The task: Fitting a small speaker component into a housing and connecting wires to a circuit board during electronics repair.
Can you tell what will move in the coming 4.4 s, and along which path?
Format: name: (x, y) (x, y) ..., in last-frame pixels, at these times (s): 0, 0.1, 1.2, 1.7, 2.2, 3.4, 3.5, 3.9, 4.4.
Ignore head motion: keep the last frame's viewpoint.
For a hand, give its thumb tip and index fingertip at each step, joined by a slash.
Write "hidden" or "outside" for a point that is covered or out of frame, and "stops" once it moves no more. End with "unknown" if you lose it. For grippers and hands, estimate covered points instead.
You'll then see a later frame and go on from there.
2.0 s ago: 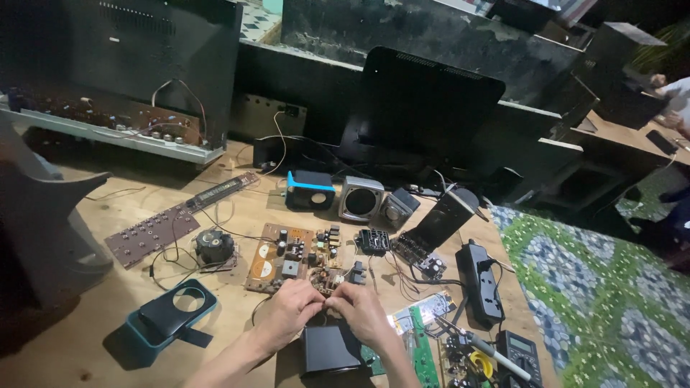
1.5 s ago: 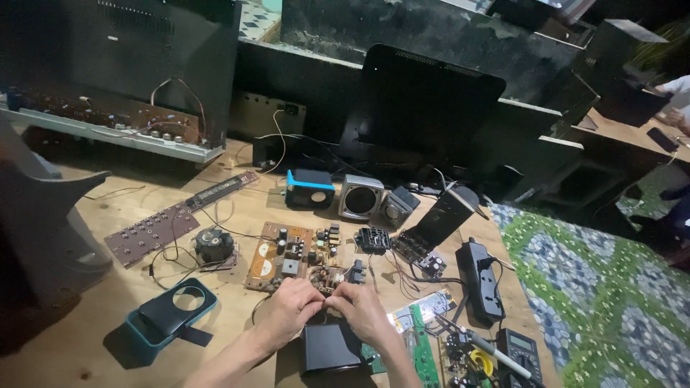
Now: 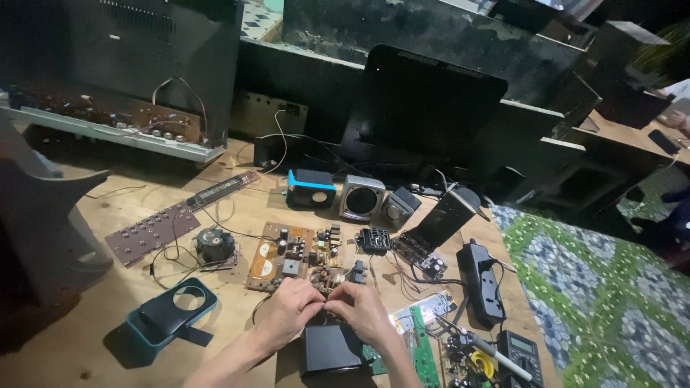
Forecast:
right hand: (329, 307)/(330, 306) (330, 305)/(334, 308) (329, 308)/(332, 306) (333, 302)/(334, 307) (332, 303)/(333, 307) (330, 303)/(332, 309) (331, 303)/(332, 306) (339, 297)/(340, 300) (338, 301)/(341, 305)

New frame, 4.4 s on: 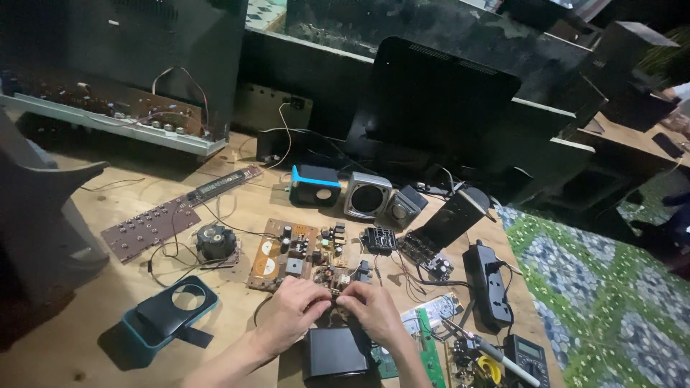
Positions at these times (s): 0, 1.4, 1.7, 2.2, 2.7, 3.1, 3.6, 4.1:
left hand: (327, 304)/(329, 300) (322, 297)/(321, 293) (300, 292)/(298, 292) (304, 298)/(302, 299) (304, 300)/(303, 297) (301, 300)/(300, 297) (301, 300)/(305, 296) (303, 302)/(301, 302)

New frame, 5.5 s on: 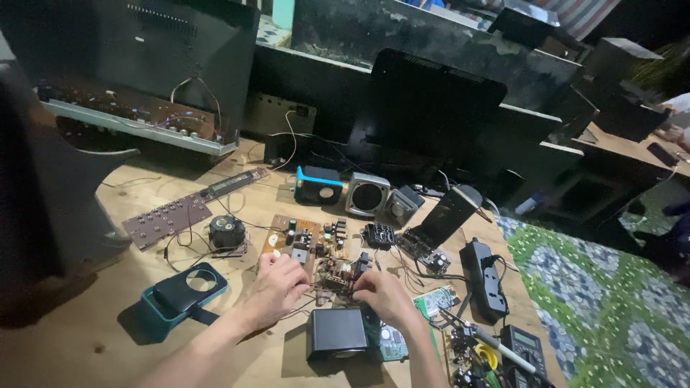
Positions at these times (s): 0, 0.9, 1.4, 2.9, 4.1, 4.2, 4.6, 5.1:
left hand: (306, 286)/(304, 287) (316, 297)/(316, 289) (315, 297)/(318, 289) (329, 295)/(325, 292) (326, 297)/(322, 297) (326, 297)/(322, 297) (325, 296)/(323, 295) (328, 297)/(328, 296)
right hand: (359, 297)/(359, 295) (362, 299)/(363, 297) (361, 299)/(360, 297) (359, 299)/(355, 294) (353, 300)/(352, 295) (352, 302)/(351, 298) (348, 304)/(347, 299) (337, 301)/(339, 303)

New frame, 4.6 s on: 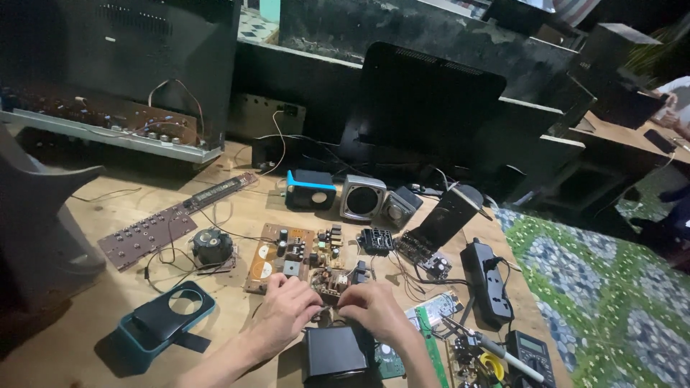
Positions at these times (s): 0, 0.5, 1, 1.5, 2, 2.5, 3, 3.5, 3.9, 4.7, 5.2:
right hand: (344, 315)/(343, 310) (332, 313)/(334, 314) (331, 311)/(335, 315) (334, 311)/(335, 311) (334, 312)/(337, 313) (358, 301)/(357, 303) (354, 317)/(357, 314) (354, 319)/(356, 317) (348, 314)/(352, 312) stops

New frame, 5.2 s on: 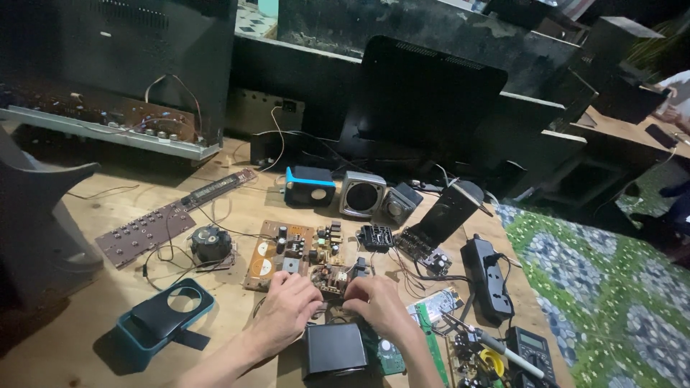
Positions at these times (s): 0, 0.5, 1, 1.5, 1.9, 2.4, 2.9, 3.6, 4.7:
right hand: (347, 308)/(350, 304) (346, 309)/(350, 306) (367, 294)/(367, 296) (361, 310)/(364, 309) (362, 306)/(368, 307) (361, 305)/(358, 299) (356, 311)/(350, 303) (344, 311)/(346, 309) (346, 309)/(345, 303)

